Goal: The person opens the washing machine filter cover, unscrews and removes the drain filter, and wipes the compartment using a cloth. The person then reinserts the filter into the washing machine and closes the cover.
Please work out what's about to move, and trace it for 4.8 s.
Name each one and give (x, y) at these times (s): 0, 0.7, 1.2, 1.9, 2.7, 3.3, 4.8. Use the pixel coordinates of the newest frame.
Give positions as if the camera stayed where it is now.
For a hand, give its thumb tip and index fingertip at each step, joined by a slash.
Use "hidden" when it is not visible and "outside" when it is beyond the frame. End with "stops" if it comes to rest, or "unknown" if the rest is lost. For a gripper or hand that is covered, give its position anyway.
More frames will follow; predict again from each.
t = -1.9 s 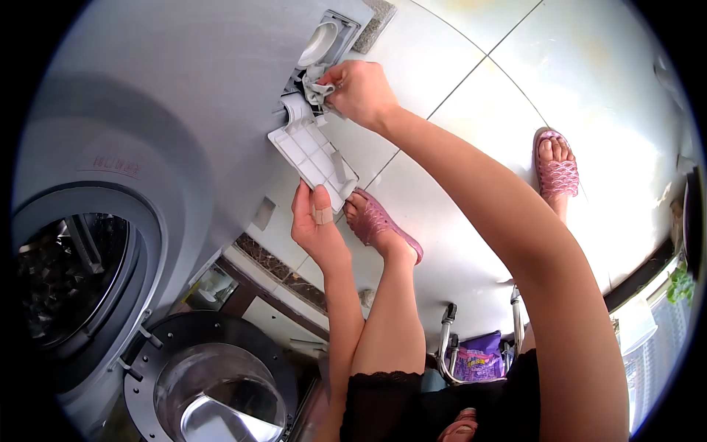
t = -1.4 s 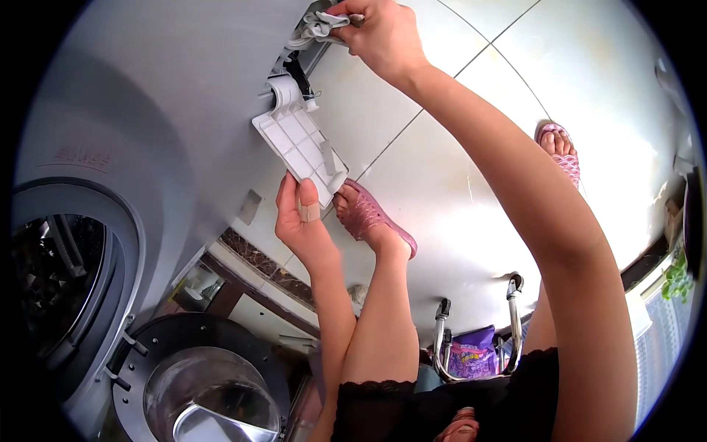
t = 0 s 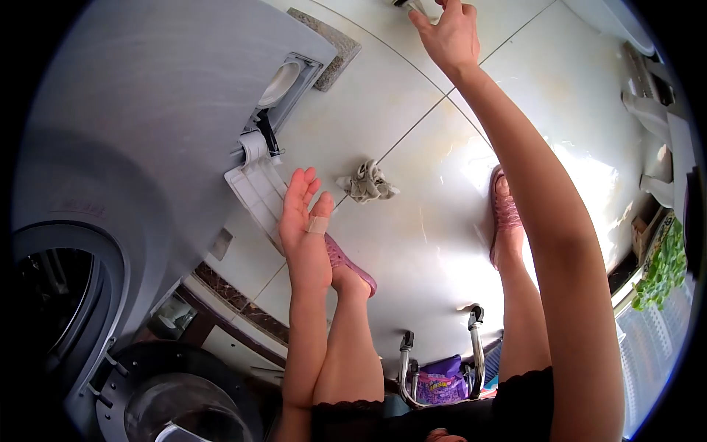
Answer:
white round drain filter: (420, 7) (397, 167) (432, 192) (442, 165) (457, 170) hidden hidden
small black drain hose: (267, 133) (267, 133) (267, 133) (267, 133) (267, 133) (267, 133) (248, 134)
left hand: (321, 196)/(304, 170) (424, 205)/(370, 139) (418, 225)/(378, 157) (374, 190)/(368, 174) (278, 178)/(252, 146) (285, 166)/(254, 139) (276, 175)/(252, 150)
right hand: (427, 16)/(436, 5) (431, 150)/(421, 147) (435, 207)/(428, 171) (439, 161)/(440, 135) (473, 162)/(460, 145) (364, 153)/(355, 146) (252, 125)/(263, 122)

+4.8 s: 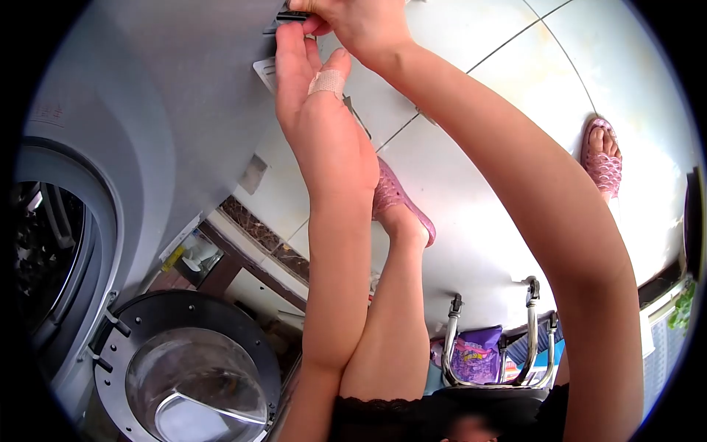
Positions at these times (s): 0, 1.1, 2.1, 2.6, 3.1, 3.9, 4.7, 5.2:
crumpled gray cloth: (425, 114) (425, 114) (434, 110) outside (356, 5) outside outside (358, 13)
white plastic filter cover: (268, 75) (268, 75) (309, 103) (304, 107) stops
white round drain filter: hidden (378, 0) outside stops
small black drain hose: (292, 15) outside outside hidden hidden hidden hidden hidden
left hand: (335, 46)/(296, 27) (275, 142)/(257, 114) (314, 130)/(275, 105) (311, 130)/(278, 105) (311, 128)/(280, 103) (312, 128)/(282, 105) (311, 133)/(286, 113) (310, 133)/(286, 115)
right hand: (298, 2)/(315, 2) (387, 22)/(378, 1) (450, 116)/(432, 100) outside (377, 27)/(354, 3) outside outside (349, 7)/(366, 10)

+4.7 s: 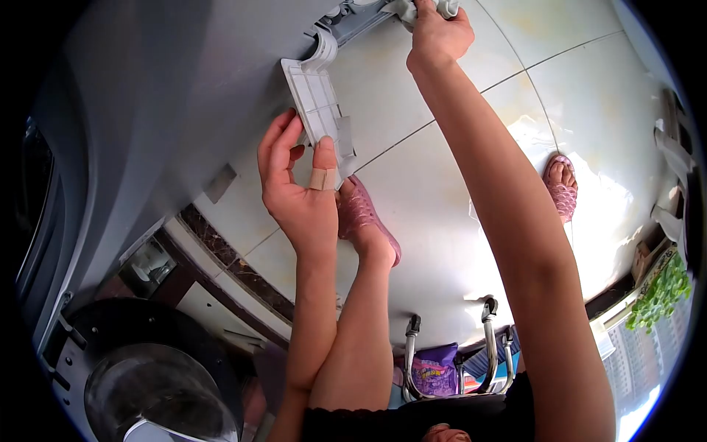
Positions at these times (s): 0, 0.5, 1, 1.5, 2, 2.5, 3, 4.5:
crumpled gray cloth: (420, 9) (372, 37) (357, 48) (371, 32) (355, 44) (396, 39) (343, 61) (418, 10)
right hand: outside (371, 30)/(382, 36) (347, 48)/(362, 51) (387, 26)/(399, 23) (345, 56)/(361, 46) (390, 40)/(400, 39) (341, 42)/(345, 51) outside

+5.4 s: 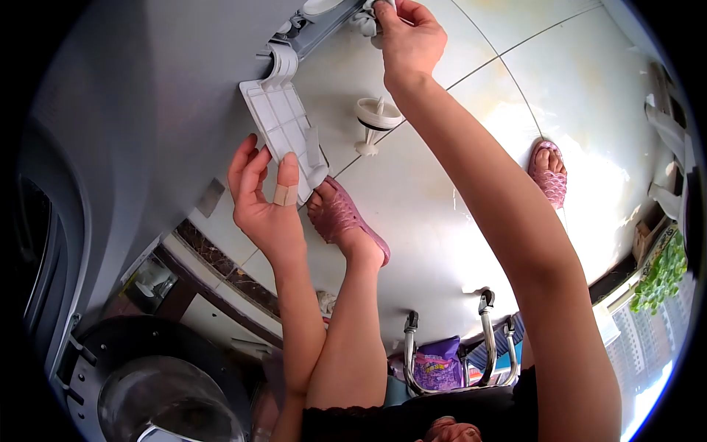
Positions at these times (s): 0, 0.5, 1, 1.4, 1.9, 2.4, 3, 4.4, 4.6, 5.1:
crumpled gray cloth: (369, 19) (389, 16) outside outside (311, 86) (370, 78) (392, 91) stops
white plastic filter cover: (284, 135) (286, 135) (285, 132) (284, 134) (282, 137) (282, 136) (286, 134) (271, 113) stops
white round drain filter: (376, 120) (376, 120) (376, 120) (376, 120) (376, 120) (376, 120) (363, 105) (391, 105) (381, 84) (383, 1)
left hand: (285, 159)/(267, 143) (289, 152)/(271, 137) (286, 156)/(266, 142) (284, 155)/(267, 141) (284, 158)/(269, 143) (277, 164)/(261, 150) (278, 160)/(261, 146) (370, 128)/(350, 101) (358, 120)/(334, 94) (321, 127)/(295, 82)
right hand: (376, 5)/(378, 9) (394, 5)/(397, 13) outside outside (317, 62)/(323, 55) (368, 67)/(365, 57) (369, 103)/(358, 92) (388, 103)/(371, 78) (434, 96)/(435, 80) (374, 24)/(387, 31)

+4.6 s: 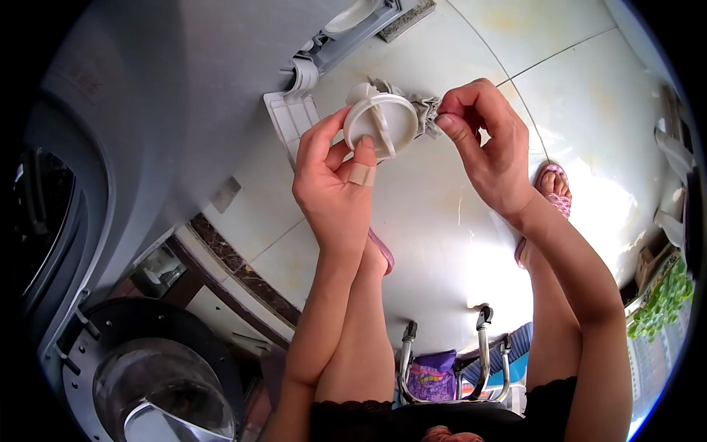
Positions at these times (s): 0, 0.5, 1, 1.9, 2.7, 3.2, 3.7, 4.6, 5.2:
white plastic filter cover: (291, 124) (291, 124) (300, 146) stops
white round drain filter: (380, 124) (382, 46) (343, 24) (339, 28) (339, 35) (340, 31) (341, 26) stops
left hand: (369, 139)/(350, 113) (335, 144)/(315, 103) (297, 165)/(265, 140) (299, 167)/(278, 141) (296, 169)/(275, 144) (299, 165)/(277, 140) (298, 165)/(277, 140) (300, 169)/(278, 143) (299, 163)/(277, 138)
right hand: (439, 121)/(441, 105) (389, 49)/(402, 54) (360, 7)/(366, 24) (349, 14)/(342, 30) (363, 13)/(363, 36) (353, 20)/(355, 39) (360, 18)/(368, 14) (371, 31)/(373, 21) (354, 15)/(350, 27)

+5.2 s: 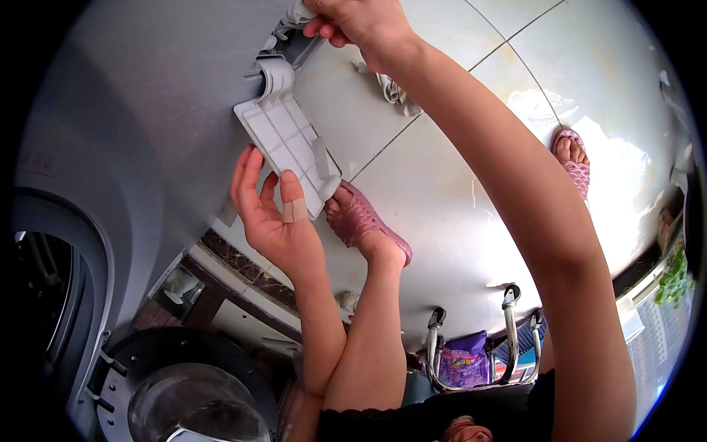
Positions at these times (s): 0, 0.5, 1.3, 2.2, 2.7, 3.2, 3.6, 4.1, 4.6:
crumpled gray cloth: (394, 92) (394, 92) (394, 92) (394, 92) (394, 92) (394, 92) (394, 92) (394, 92) (326, 23)
white plastic filter cover: (287, 152) (289, 153) (292, 155) (297, 150) (303, 144) stops
white round drain filter: (300, 12) (300, 8) hidden (289, 21) (302, 13) (304, 11) (299, 18) (303, 13) hidden
right hand: outside/(315, 13) outside outside/(302, 9) outside/(301, 21) (314, 7)/outside (322, 6)/(336, 2) (313, 9)/outside (352, 51)/(360, 43) (333, 32)/(341, 9)

